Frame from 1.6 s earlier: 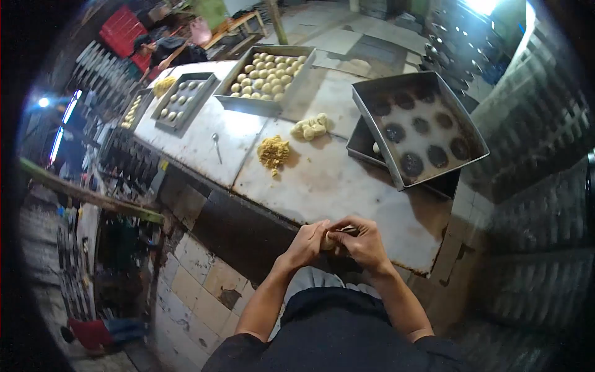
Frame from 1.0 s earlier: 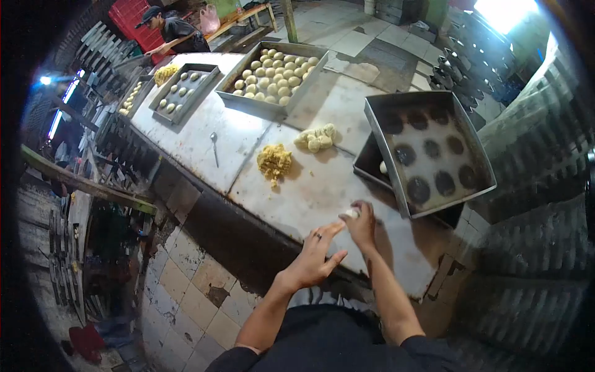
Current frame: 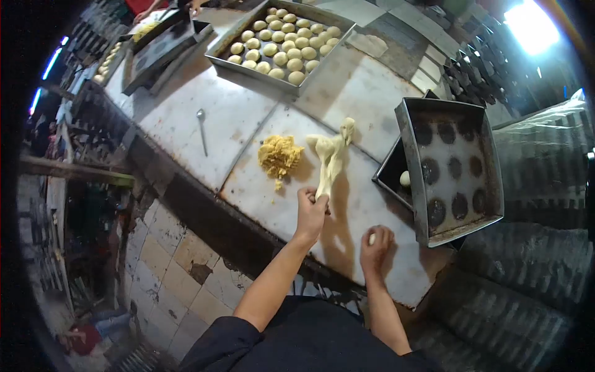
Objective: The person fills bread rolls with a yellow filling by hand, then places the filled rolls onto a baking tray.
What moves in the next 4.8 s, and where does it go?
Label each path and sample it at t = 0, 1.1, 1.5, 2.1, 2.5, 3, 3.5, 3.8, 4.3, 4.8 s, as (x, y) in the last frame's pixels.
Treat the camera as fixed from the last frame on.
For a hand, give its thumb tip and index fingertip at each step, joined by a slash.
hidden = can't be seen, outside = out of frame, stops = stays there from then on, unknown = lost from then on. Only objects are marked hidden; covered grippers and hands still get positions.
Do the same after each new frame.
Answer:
pale dough roll: (373, 239) (421, 223) (439, 215) stops
pale dough roll: (323, 191) (299, 266) (232, 253) (217, 175) (258, 196) (344, 304) (420, 347) (392, 318) (381, 236) (392, 264)
pale dough roll: hidden hidden hidden (361, 215) (361, 215) (361, 215) (361, 215) (361, 215) (343, 233) (324, 251)
left hand: (325, 195)/(319, 190) (300, 288)/(301, 276) (228, 263)/(235, 253) (202, 172)/(210, 167) (238, 190)/(252, 190) (339, 333)/(345, 316) outside/(425, 365) (405, 332)/(399, 326) (368, 226)/(365, 201) (325, 245)/(324, 246)
right hand: (372, 238)/(375, 236) (321, 263)/(312, 255) (319, 225)/(333, 206) (273, 184)/(277, 167) (251, 195)/(249, 189) (341, 331)/(350, 312) (417, 369)/(425, 365) (396, 342)/(405, 335) (374, 237)/(379, 233) (396, 249)/(399, 249)

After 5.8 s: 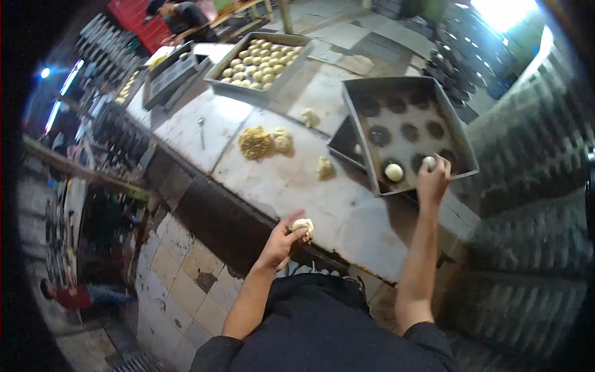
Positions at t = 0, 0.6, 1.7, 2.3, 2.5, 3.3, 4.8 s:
pale dough roll: (302, 228) (223, 175) (303, 270) (369, 328) (312, 290) (255, 157) (379, 130)
pale dough roll: (324, 167) (324, 167) (324, 167) (324, 167) (324, 167) (324, 167) (195, 171)
left hand: (305, 228)/(307, 220) (217, 173)/(224, 172) (291, 278)/(303, 270) (359, 354)/(375, 342) (300, 296)/(320, 287) (243, 130)/(255, 141) (195, 167)/(197, 161)
right hand: (423, 168)/(427, 162) (243, 149)/(247, 144) (296, 288)/(305, 267) (369, 348)/(378, 343) (314, 306)/(318, 301) (248, 141)/(251, 134) (256, 141)/(256, 131)

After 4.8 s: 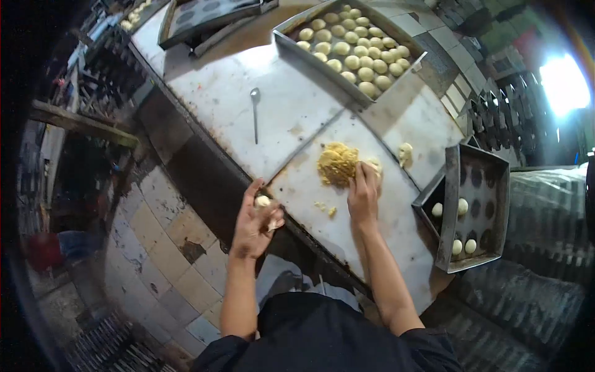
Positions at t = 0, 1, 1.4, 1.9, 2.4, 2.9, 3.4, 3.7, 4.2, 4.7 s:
pale dough roll: (266, 208) (359, 298) (399, 356) (395, 362) (339, 301) (328, 231) (451, 218) (485, 212) (478, 212) (478, 212)
pale dough roll: (372, 180) (372, 180) (372, 180) (372, 180) (372, 180) (372, 180) (372, 180) (372, 180) (377, 178) (263, 193)
left hand: (270, 206)/(266, 188) (351, 295)/(363, 296) (405, 360)/(409, 355) outside/(407, 359) (335, 322)/(346, 305) (324, 229)/(333, 230) (470, 276)/(473, 267) (452, 257)/(450, 233) (379, 189)/(368, 175) (267, 190)/(270, 181)
right hand: (355, 180)/(360, 166) (367, 306)/(368, 300) outside/(411, 370) outside (344, 325)/(346, 320) (330, 235)/(330, 226) (466, 279)/(458, 262) (485, 223)/(491, 216) (386, 186)/(386, 179) (337, 176)/(340, 161)

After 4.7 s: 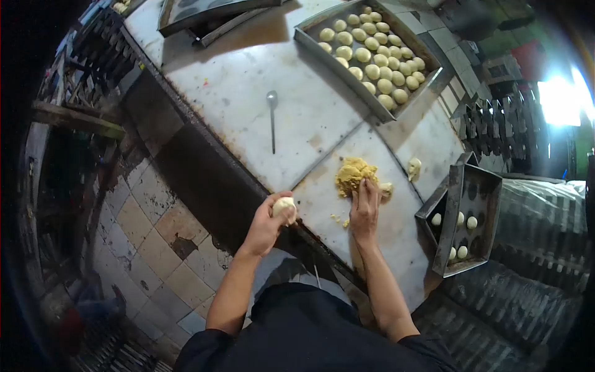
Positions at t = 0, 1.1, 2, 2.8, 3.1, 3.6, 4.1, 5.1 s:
pale dough roll: (284, 208) (353, 346) outside (376, 257) (439, 276) (478, 246) stops
pale dough roll: (386, 190) (386, 190) (386, 190) (386, 190) (386, 190) (386, 190) (391, 226) (327, 248)
left hand: (293, 210)/(294, 198) (355, 351)/(361, 349) outside (386, 260)/(382, 267) (456, 285)/(452, 280) (438, 252)/(447, 238) (395, 231)/(392, 220) (329, 249)/(333, 241)
right hand: (358, 193)/(362, 180) (357, 367)/(362, 363) outside (385, 270)/(386, 264) (456, 285)/(453, 266) (480, 251)/(484, 248) (397, 290)/(396, 284) (343, 237)/(341, 227)

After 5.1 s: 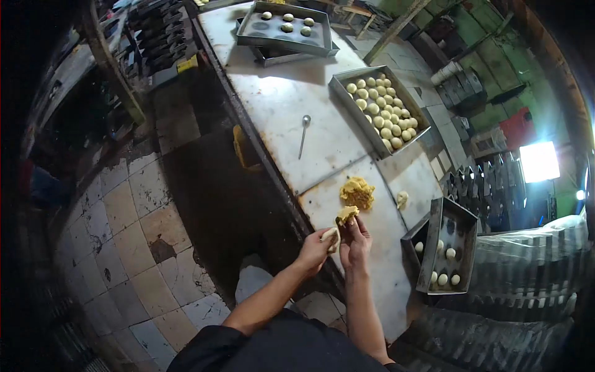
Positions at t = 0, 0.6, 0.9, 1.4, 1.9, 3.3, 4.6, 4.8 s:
pale dough roll: (331, 239) (390, 351) outside (385, 334) (339, 224) (461, 255) stops
pale dough roll: (402, 200) (402, 200) (402, 200) (402, 200) (402, 200) (402, 200) (278, 207) (323, 234)
left hand: (334, 236)/(338, 232) (398, 352)/(398, 354) outside (400, 345)/(404, 335) (341, 222)/(348, 210) (435, 235)/(441, 221) (279, 207)/(284, 198) (328, 233)/(332, 231)
right hand: (351, 221)/(349, 214) (392, 369)/(400, 365) outside (397, 356)/(405, 350) (345, 228)/(348, 220) (467, 257)/(471, 253) (343, 205)/(343, 198) (352, 217)/(349, 210)

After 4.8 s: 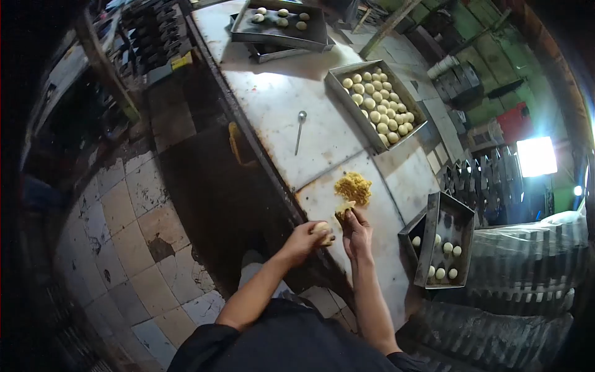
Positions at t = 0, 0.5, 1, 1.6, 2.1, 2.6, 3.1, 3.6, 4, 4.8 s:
pale dough roll: (321, 231) (376, 315) (413, 361) (400, 316) (353, 231) (410, 266) (428, 279) (436, 241) (438, 215) (438, 215)
round dough ball: hidden hidden hidden hidden hidden hidden hidden hidden (375, 125) (316, 256)
left hand: (326, 229)/(329, 228) (376, 315)/(384, 319) outside/(425, 368) (419, 334)/(421, 327) (367, 232)/(367, 233) (437, 272)/(433, 272) (456, 289)/(464, 279) (427, 233)/(428, 217) (387, 139)/(384, 136) (319, 259)/(319, 248)
right hand: (349, 213)/(347, 206) (385, 333)/(390, 329) outside/(428, 371) (413, 341)/(415, 338) (372, 247)/(372, 240) (435, 271)/(436, 260) (455, 286)/(451, 280) (446, 213)/(447, 209) (393, 227)/(393, 222) (363, 215)/(363, 210)

